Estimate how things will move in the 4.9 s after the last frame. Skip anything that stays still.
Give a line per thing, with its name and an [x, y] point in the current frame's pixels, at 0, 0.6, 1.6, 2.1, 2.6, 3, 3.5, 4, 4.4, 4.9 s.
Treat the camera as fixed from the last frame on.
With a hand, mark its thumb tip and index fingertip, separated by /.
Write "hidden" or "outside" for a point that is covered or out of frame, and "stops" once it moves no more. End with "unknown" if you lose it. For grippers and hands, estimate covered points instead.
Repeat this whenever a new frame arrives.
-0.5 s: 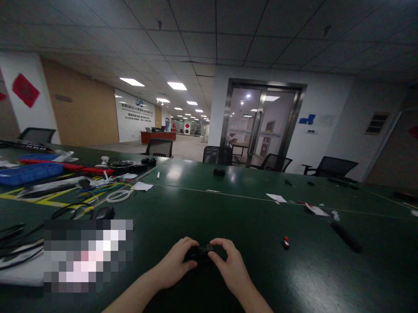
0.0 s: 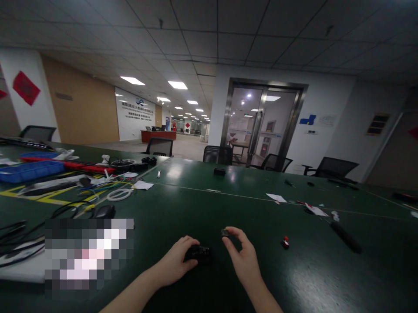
small black and metal component: [225, 233] [238, 226] [242, 225] [239, 227] [235, 228] [218, 239] [206, 254] [210, 255] stops
left hand: [194, 263]/[201, 246] [194, 264]/[202, 246] [194, 262]/[201, 243] [194, 264]/[202, 246] [193, 261]/[202, 246] [197, 261]/[203, 243] [199, 263]/[206, 248] [203, 263]/[208, 248] [202, 263]/[208, 247] [203, 267]/[209, 248]
right hand: [226, 238]/[225, 230] [238, 231]/[239, 221] [241, 230]/[243, 222] [238, 231]/[240, 224] [234, 233]/[235, 225] [220, 244]/[218, 235] [210, 262]/[205, 252] [214, 256]/[209, 252] [214, 252]/[208, 253] [214, 253]/[212, 247]

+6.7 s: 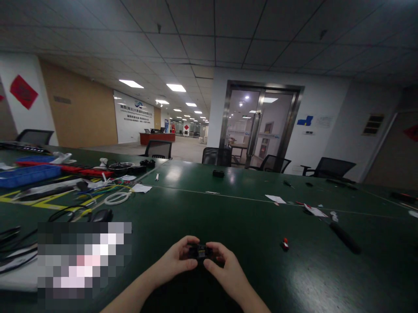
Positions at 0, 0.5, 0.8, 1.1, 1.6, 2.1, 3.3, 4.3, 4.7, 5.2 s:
small black and metal component: [201, 252] [201, 255] [201, 255] [202, 254] [213, 243] [226, 234] [239, 228] [205, 252] [203, 257] [202, 259]
right hand: [206, 261]/[205, 246] [204, 264]/[201, 254] [205, 264]/[201, 255] [206, 262]/[201, 253] [214, 248]/[212, 240] [226, 239]/[226, 229] [238, 233]/[240, 222] [207, 258]/[204, 248] [206, 264]/[201, 257] [203, 269]/[198, 256]

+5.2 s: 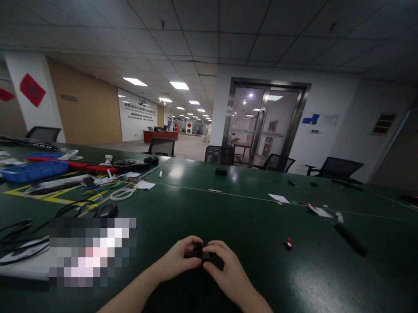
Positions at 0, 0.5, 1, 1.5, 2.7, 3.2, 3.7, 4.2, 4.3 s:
right hand: [207, 265]/[202, 252] [208, 266]/[204, 247] [211, 262]/[208, 240] [210, 260]/[205, 252] [210, 261]/[208, 245] [210, 260]/[210, 241] [210, 260]/[206, 250] [209, 263]/[206, 251] [209, 262]/[206, 254]

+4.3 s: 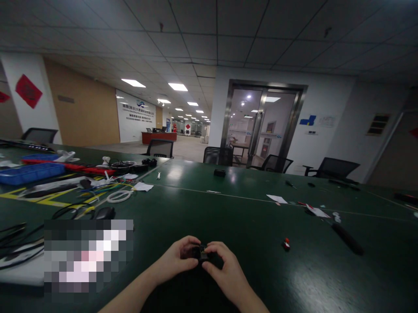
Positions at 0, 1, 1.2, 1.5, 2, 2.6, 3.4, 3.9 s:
small black and metal component: [203, 256] [228, 234] [232, 231] [236, 230] [236, 230] [234, 232] [203, 254] [204, 255]
right hand: [206, 264]/[203, 255] [227, 239]/[228, 227] [231, 236]/[231, 226] [235, 234]/[236, 224] [235, 235]/[237, 225] [233, 236]/[235, 227] [204, 262]/[202, 253] [206, 263]/[202, 257]

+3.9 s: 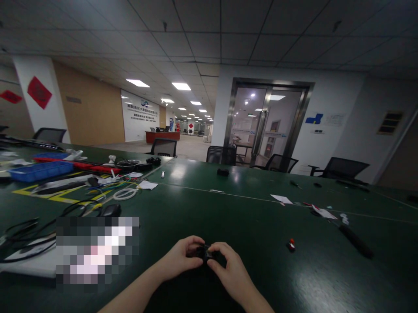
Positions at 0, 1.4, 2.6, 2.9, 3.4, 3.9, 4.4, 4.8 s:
small black and metal component: [208, 254] [205, 249] [205, 251] [204, 250] [207, 250] [209, 251] [220, 240] [233, 231]
left hand: [203, 266]/[206, 246] [200, 261]/[203, 241] [204, 257]/[205, 243] [203, 254]/[205, 241] [203, 261]/[205, 243] stops
right hand: [211, 261]/[207, 255] [211, 260]/[210, 241] [209, 266]/[206, 245] [211, 261]/[207, 247] [211, 259]/[208, 245] [213, 258]/[209, 250] [222, 245]/[220, 237] [233, 236]/[233, 226]

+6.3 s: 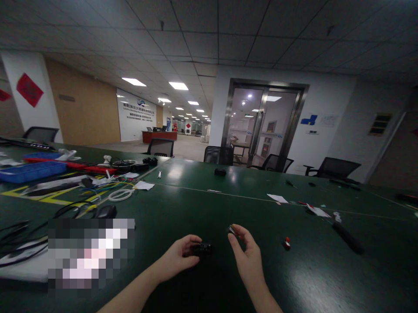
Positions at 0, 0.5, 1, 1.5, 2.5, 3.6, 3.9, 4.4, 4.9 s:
black handheld electronic device: [201, 250] [199, 249] [200, 252] [201, 251] [202, 252] [202, 268] [201, 274] [200, 271] [199, 254]
small black and metal component: [232, 230] [207, 249] [206, 254] [205, 250] [204, 252] [203, 266] [202, 273] [201, 269] [203, 253]
left hand: [199, 263]/[203, 243] [199, 263]/[203, 244] [201, 265]/[205, 245] [200, 264]/[204, 245] [201, 263]/[204, 245] [197, 277]/[201, 260] [197, 283]/[200, 265] [194, 281]/[200, 257] [196, 266]/[202, 249]
right hand: [231, 234]/[232, 226] [210, 257]/[207, 247] [210, 262]/[205, 253] [210, 257]/[206, 246] [207, 264]/[205, 247] [205, 280]/[206, 259] [204, 282]/[206, 267] [206, 285]/[205, 262] [205, 264]/[202, 249]

